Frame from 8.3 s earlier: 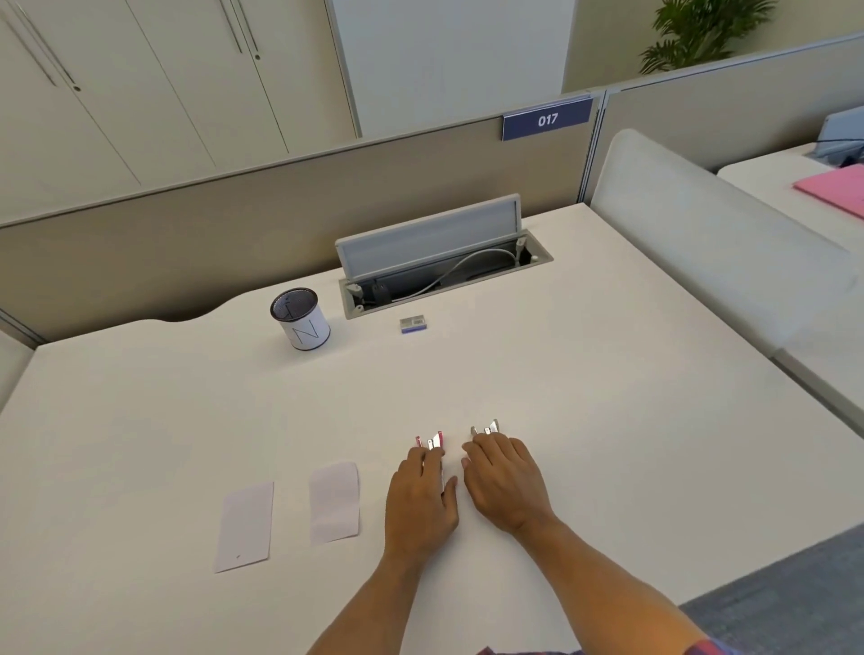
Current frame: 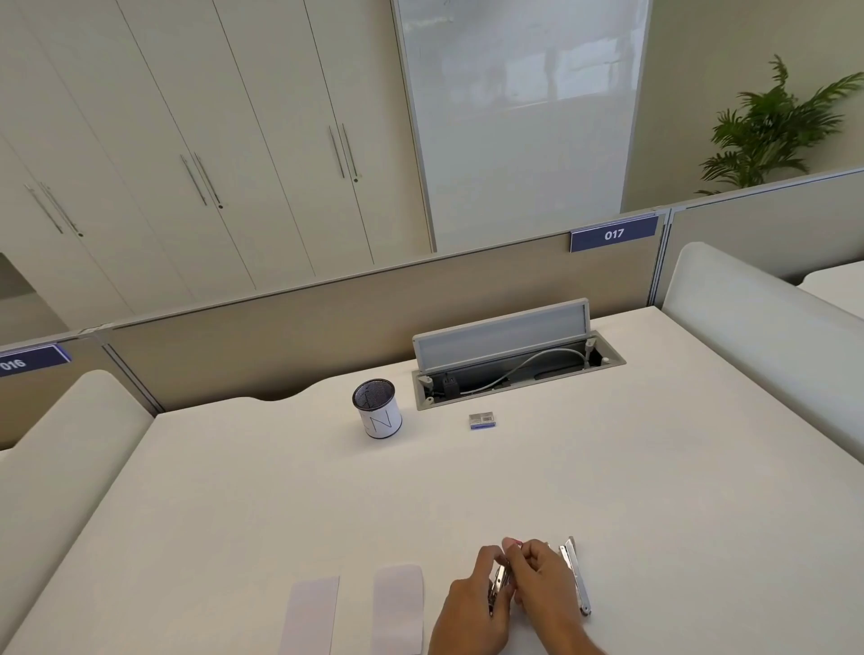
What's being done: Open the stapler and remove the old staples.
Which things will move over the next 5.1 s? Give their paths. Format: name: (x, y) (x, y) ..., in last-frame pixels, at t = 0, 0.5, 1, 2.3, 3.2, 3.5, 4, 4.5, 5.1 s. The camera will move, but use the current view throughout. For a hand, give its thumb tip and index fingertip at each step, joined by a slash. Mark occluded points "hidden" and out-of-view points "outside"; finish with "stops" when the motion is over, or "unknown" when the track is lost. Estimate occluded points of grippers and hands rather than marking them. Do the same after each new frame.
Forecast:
pink and metal stapler: (499, 578) (504, 568) (491, 555) (490, 577) (498, 605) (502, 596) (501, 598) (492, 600) (496, 592)
right hand: (507, 546)/(518, 576) (507, 534)/(513, 564) (499, 518)/(508, 545) (525, 562)/(504, 545) (516, 605)/(508, 599) (518, 591)/(511, 599) (515, 574)/(506, 583) (494, 595)/(505, 584) (496, 598)/(506, 589)

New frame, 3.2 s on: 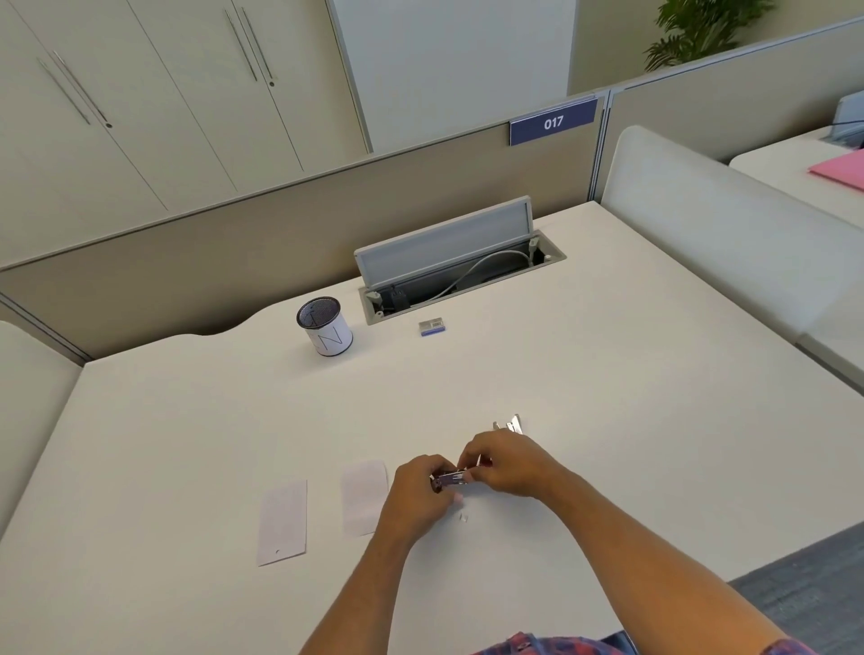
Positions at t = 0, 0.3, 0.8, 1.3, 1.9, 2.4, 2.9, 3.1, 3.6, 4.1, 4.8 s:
pink and metal stapler: (454, 477) (457, 470) (456, 472) (448, 474) (452, 468) (448, 465) (447, 466) (446, 466) (445, 467) (444, 471) (440, 462)
left hand: (456, 500)/(457, 481) (442, 482)/(453, 470) (450, 485)/(450, 468) (447, 477)/(445, 470) (449, 475)/(442, 471) (446, 476)/(439, 469) (446, 477)/(439, 468) (448, 477)/(438, 468) (447, 479)/(439, 468) (438, 480)/(443, 468) (429, 473)/(430, 463)
right hand: (469, 474)/(462, 471) (471, 463)/(465, 470) (467, 450)/(460, 459) (449, 469)/(459, 460) (451, 472)/(461, 465) (451, 468)/(457, 459) (449, 468)/(453, 459) (449, 469)/(454, 459) (446, 474)/(451, 460) (460, 467)/(464, 463) (457, 451)/(458, 447)

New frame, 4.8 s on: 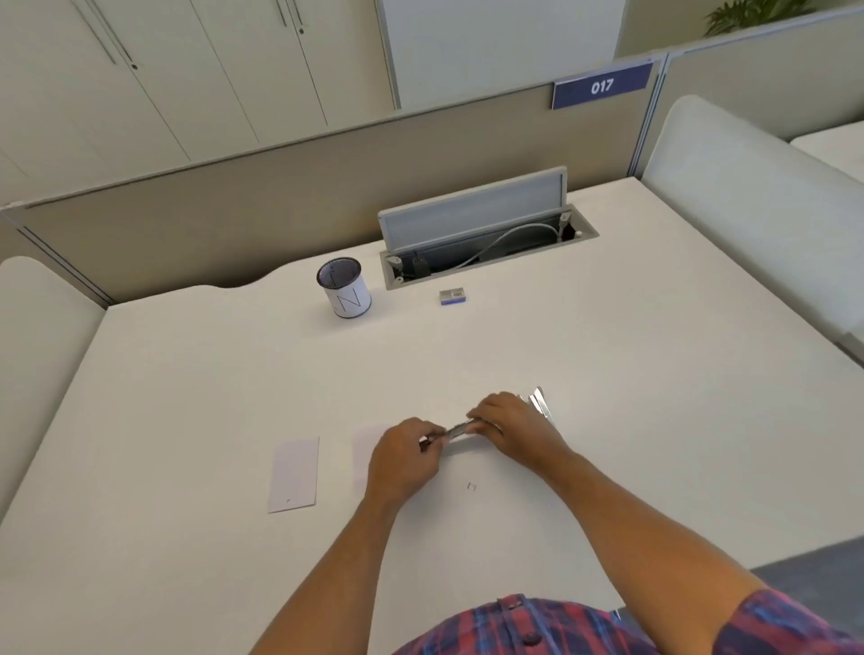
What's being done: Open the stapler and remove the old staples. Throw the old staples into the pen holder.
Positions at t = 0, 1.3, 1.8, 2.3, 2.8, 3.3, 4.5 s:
pink and metal stapler: (452, 432) (463, 451) (455, 454) (446, 454) (446, 454) (446, 454) hidden
loose old staples: (471, 486) (471, 486) (471, 486) (471, 492) (453, 448) (411, 361) (337, 280)
left hand: (441, 441)/(443, 432) (449, 459)/(455, 449) (460, 481)/(454, 478) (471, 490)/(475, 487) (449, 454)/(459, 442) (399, 369)/(408, 355) (328, 286)/(329, 272)
right hand: (471, 423)/(472, 419) (491, 444)/(490, 444) (477, 479)/(477, 473) (478, 493)/(478, 497) (459, 441)/(459, 443) (414, 360)/(410, 348) (343, 271)/(333, 272)

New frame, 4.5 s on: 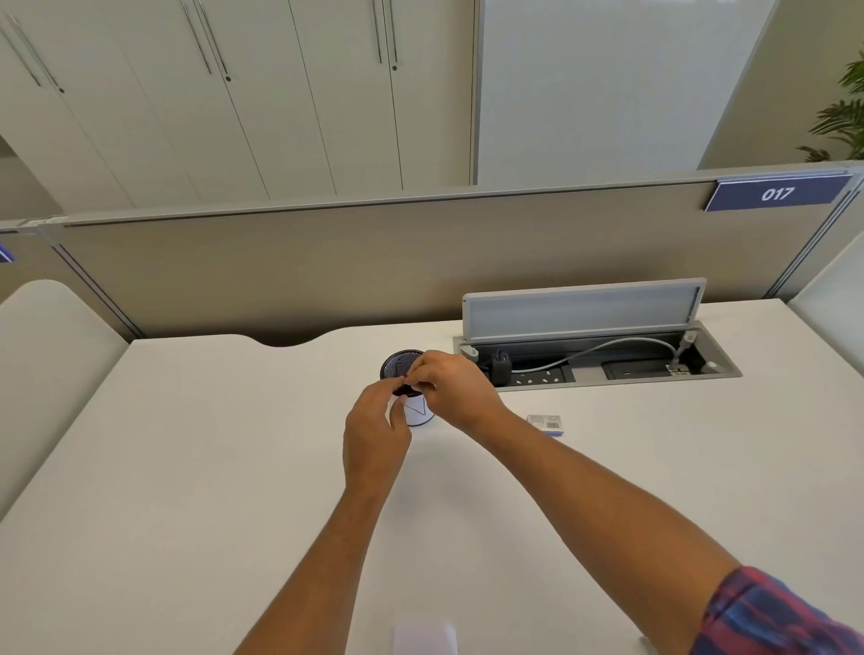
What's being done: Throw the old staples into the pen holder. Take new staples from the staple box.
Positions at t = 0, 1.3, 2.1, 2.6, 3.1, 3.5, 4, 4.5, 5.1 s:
left hand: (396, 400)/(401, 381) (550, 439)/(536, 400) (518, 452)/(534, 421) stops
right hand: (418, 381)/(405, 378) (564, 442)/(563, 413) (569, 439)/(566, 423) (577, 438)/(566, 426) (576, 428)/(574, 427) (575, 434)/(566, 418) (571, 434)/(564, 423) (570, 434)/(574, 433) (576, 433)/(570, 428)

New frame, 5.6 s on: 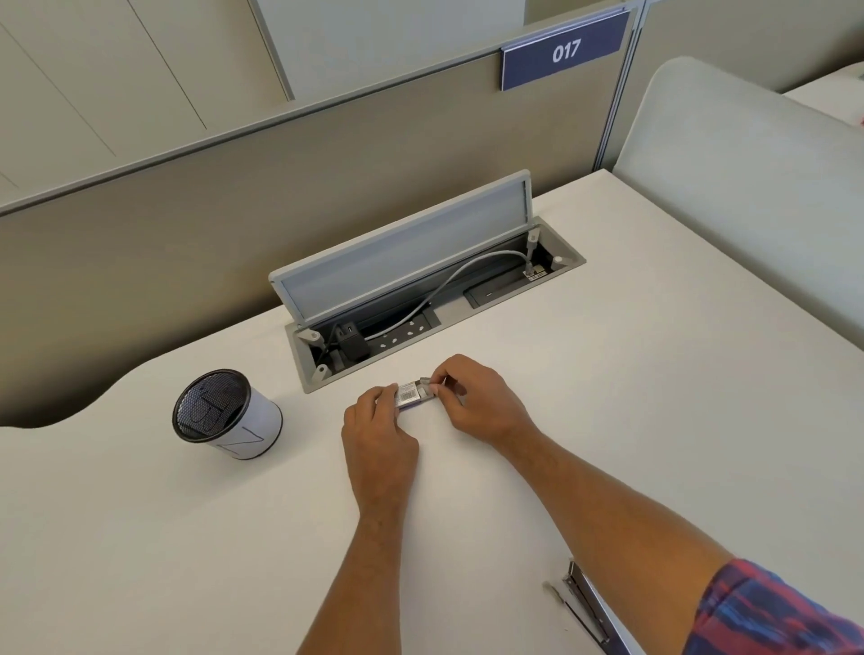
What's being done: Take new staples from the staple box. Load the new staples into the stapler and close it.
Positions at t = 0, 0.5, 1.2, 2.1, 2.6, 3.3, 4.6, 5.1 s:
strip of new staples: (435, 382) (421, 397) (443, 380) outside outside outside outside outside
left hand: (388, 427)/(390, 391) (389, 429)/(390, 394) (384, 491)/(375, 406) outside outside outside outside outside
right hand: (437, 389)/(436, 386) (430, 401)/(424, 398) (451, 391)/(456, 395) outside outside outside outside outside

